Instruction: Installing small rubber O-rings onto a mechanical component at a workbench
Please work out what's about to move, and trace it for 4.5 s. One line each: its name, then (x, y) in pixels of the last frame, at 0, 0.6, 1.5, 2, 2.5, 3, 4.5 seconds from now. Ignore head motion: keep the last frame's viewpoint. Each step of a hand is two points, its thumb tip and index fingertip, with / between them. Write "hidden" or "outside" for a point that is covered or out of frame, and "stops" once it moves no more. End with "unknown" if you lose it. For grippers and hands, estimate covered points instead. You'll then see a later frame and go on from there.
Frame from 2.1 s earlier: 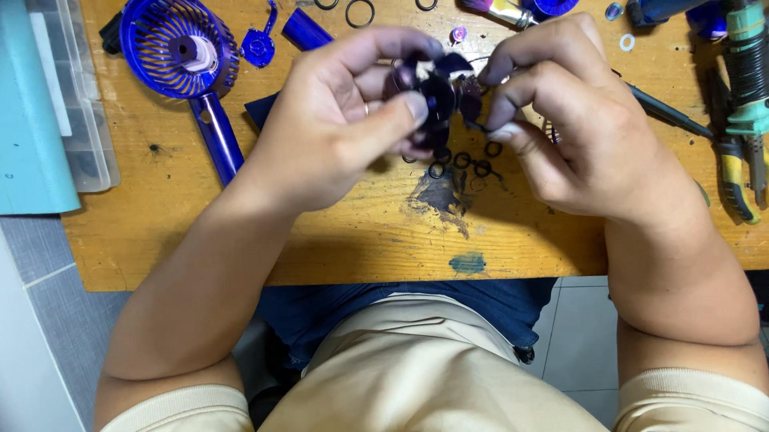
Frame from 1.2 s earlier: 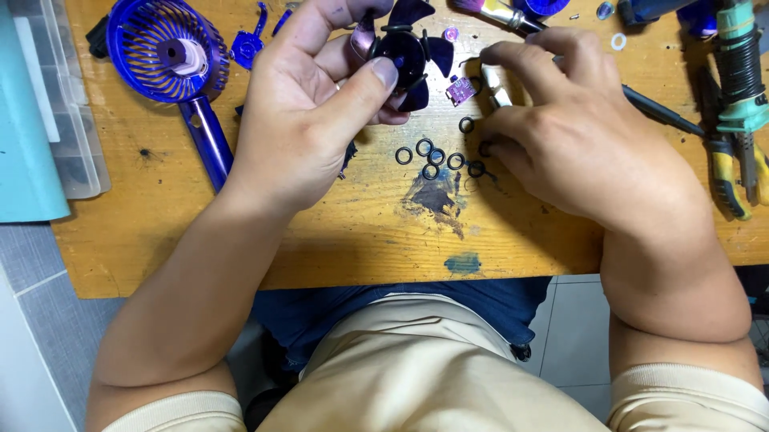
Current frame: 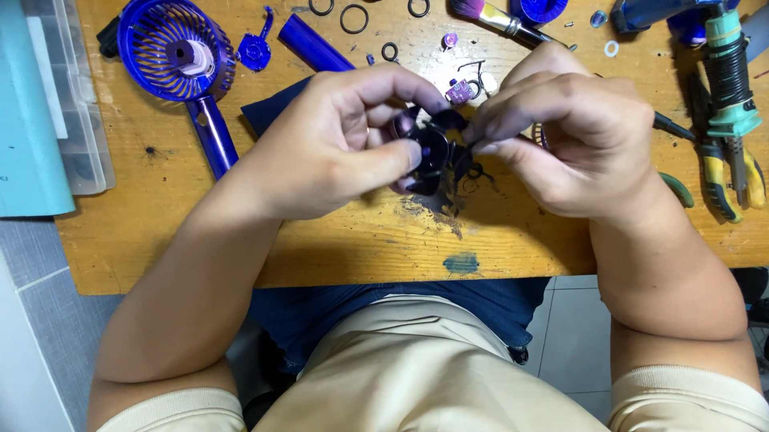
dark purple fan propeller: (430, 149) (425, 113) (425, 110) (423, 166) (426, 162) (403, 93) (415, 171)
small black O-ring: (475, 170) (472, 170) (479, 121) (461, 165) (439, 143) hidden hidden
small black O-ring: (454, 162) (454, 162) (454, 162) (453, 162) (453, 162) (452, 162) (436, 155)
left hand: (416, 148)/(442, 109) (410, 117)/(425, 69) (411, 105)/(427, 60) (415, 152)/(457, 125) (421, 150)/(459, 124) (394, 81)/(422, 25) (420, 186)/(458, 146)
right hand: (473, 142)/(488, 132) (481, 172)/(488, 154) (489, 119)/(497, 117) (474, 154)/(467, 158) (466, 136)/(444, 140) (452, 174)/(446, 148) (470, 145)/(443, 156)

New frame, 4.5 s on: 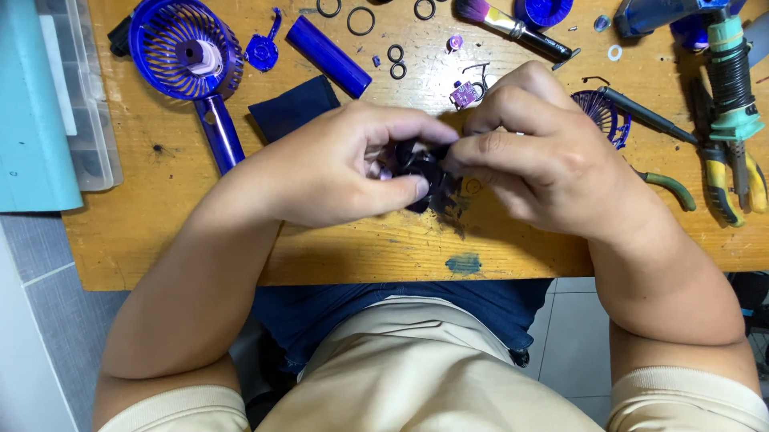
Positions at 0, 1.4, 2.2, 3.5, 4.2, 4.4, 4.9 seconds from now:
dark purple fan propeller: (421, 172) (417, 100) (430, 148) (415, 96) (426, 158) (432, 139) (432, 113)
small black O-ring: hidden (465, 120) (454, 146) hidden hidden hidden hidden
small black O-ring: hidden hidden hidden (456, 115) (457, 144) stops
left hand: (425, 186)/(464, 147) (423, 111)/(412, 59) (427, 156)/(454, 118) (417, 108)/(424, 43) (430, 170)/(450, 113) (431, 148)/(430, 92) (433, 117)/(447, 53)
right hand: (476, 146)/(449, 157) (469, 120)/(481, 124) (475, 132)/(463, 143) (466, 115)/(478, 115) (478, 130)/(471, 137) (477, 134)/(479, 136) (471, 133)/(475, 134)

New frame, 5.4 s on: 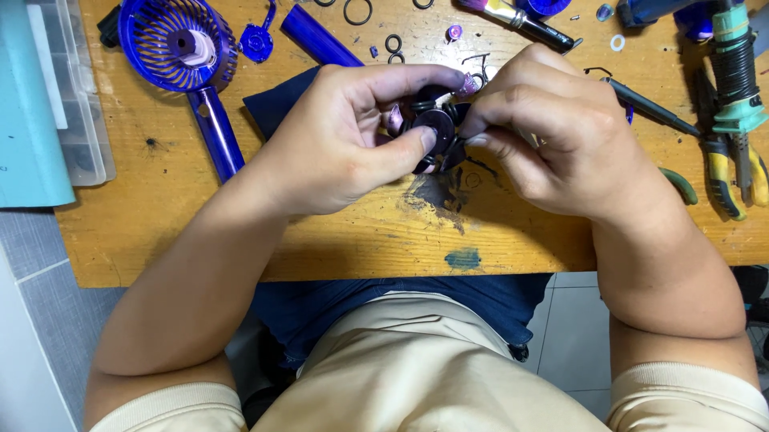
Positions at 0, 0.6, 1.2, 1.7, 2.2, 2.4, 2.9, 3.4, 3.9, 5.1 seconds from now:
dark purple fan propeller: (433, 130) (381, 43) (391, 50) (430, 90) (424, 133) (422, 122) (384, 52) (407, 66) (422, 104) (430, 116)
small black O-ring: (432, 167) (431, 169) (483, 95) (464, 115) (456, 143) hidden hidden hidden hidden hidden
small black O-ring: (406, 150) (406, 150) (406, 150) (406, 150) (404, 149) (403, 149) (401, 148) (454, 101) (463, 118) hidden
left hand: (433, 132)/(464, 79) (381, 49)/(368, 1) (397, 62)/(385, 6) (433, 100)/(435, 28) (431, 139)/(460, 73) (427, 129)/(449, 57) (394, 53)/(390, 13) (414, 75)/(399, 12) (424, 108)/(443, 53) (148, 18)/outside
right hand: (467, 125)/(468, 130) (436, 174)/(426, 154) (482, 90)/(503, 91) (461, 116)/(483, 120) (475, 118)/(466, 135) (465, 112)/(469, 112) (407, 159)/(396, 134) (464, 94)/(477, 99) (476, 96)/(478, 110) (472, 109)/(474, 72)

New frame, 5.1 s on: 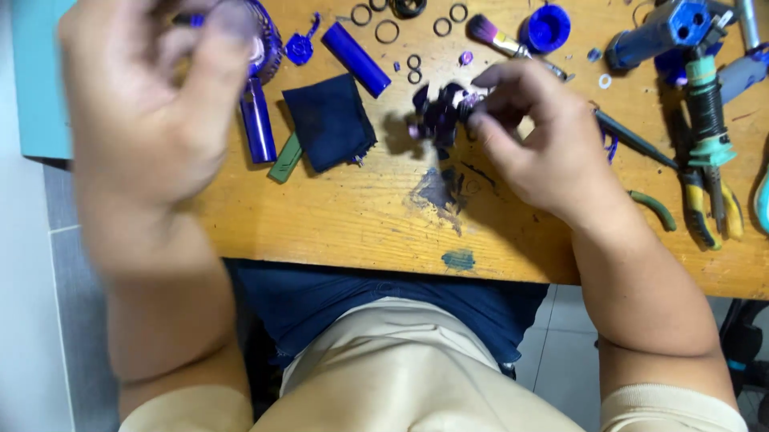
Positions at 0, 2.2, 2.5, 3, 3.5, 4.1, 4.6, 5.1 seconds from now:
dark purple fan propeller: (440, 116) (435, 140) (435, 140) (439, 129) (449, 79) (457, 85) (451, 88) (456, 82)
small black O-ring: hidden hidden (479, 100) (477, 104) (492, 95) (497, 93) (486, 103) (488, 105)
right hand: (476, 120)/(480, 88) (500, 79)/(510, 63) (485, 97)/(486, 91) (484, 99)/(484, 94) (503, 87)/(507, 89) (505, 85)/(511, 83) (493, 95)/(499, 93) (495, 100)/(504, 101)

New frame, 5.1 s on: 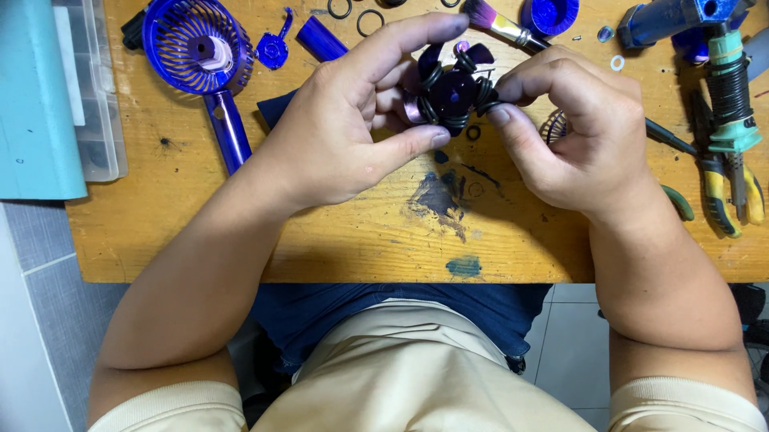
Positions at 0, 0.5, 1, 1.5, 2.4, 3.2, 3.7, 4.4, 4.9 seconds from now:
dark purple fan propeller: (453, 91) (448, 88) (442, 82) (431, 78) (432, 168) (422, 105) (361, 60) (429, 130) (438, 111)
small black O-ring: (489, 107) (474, 113) (471, 107) (478, 117) (459, 144) hidden hidden hidden hidden
small black O-ring: hidden hidden hidden hidden hidden hidden hidden (510, 74) (500, 113)
left hand: (447, 140)/(460, 26) (459, 157)/outside (451, 130)/outside (441, 127)/(446, 6) (419, 202)/(478, 118) (412, 144)/(465, 34) (367, 42)/(376, 39) (452, 150)/(456, 108) (449, 120)/(462, 90)
right hand: (497, 101)/(507, 100) (486, 111)/(495, 112) (482, 106)/(490, 109) (480, 111)/(485, 109) (471, 139)/(463, 134) (513, 88)/(500, 69) unknown

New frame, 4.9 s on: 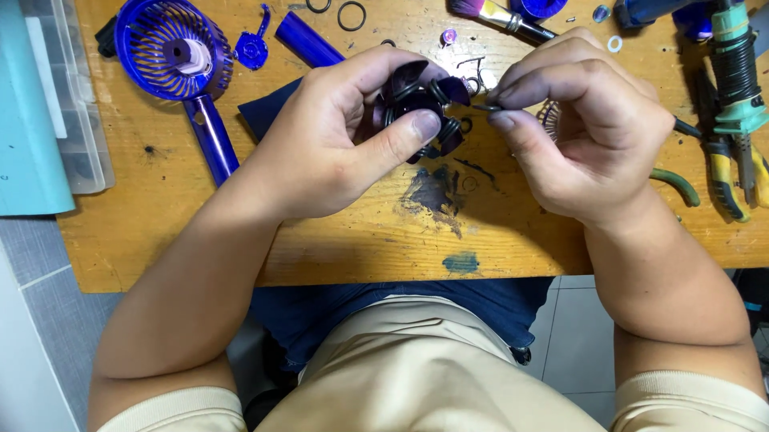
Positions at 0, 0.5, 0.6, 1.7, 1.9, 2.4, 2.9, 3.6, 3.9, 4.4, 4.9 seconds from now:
dark purple fan propeller: (419, 110) (424, 112) (426, 113) (421, 118) (422, 117) (420, 136) (411, 131) stops
teal flat pad: (26, 115) (26, 115) (26, 115) (26, 115) (26, 115) (26, 115) (26, 115) (57, 123) hidden hidden hidden
clear plastic compartment box: (75, 98) (75, 98) (75, 98) (75, 98) (75, 98) (75, 98) (75, 98) (75, 98) (75, 98) (75, 98) (58, 168)
small black O-ring: (487, 108) (470, 122) (470, 122) (474, 114) hidden hidden hidden hidden hidden hidden hidden
left hand: (431, 119)/(445, 86) (430, 132)/(449, 39) (433, 135)/(433, 49) (431, 134)/(450, 64) (431, 135)/(449, 64) (423, 155)/(405, 117) (60, 104)/outside (99, 111)/outside unknown
right hand: (496, 102)/(511, 99) (479, 118)/(492, 109) (479, 118)/(492, 108) (484, 114)/(480, 100) (474, 117)/(469, 98) (486, 96)/(487, 83) (507, 94)/(508, 80) (480, 107)/(478, 104) (482, 111)/(478, 106) (475, 118)/(474, 106) (468, 123)/(468, 112)

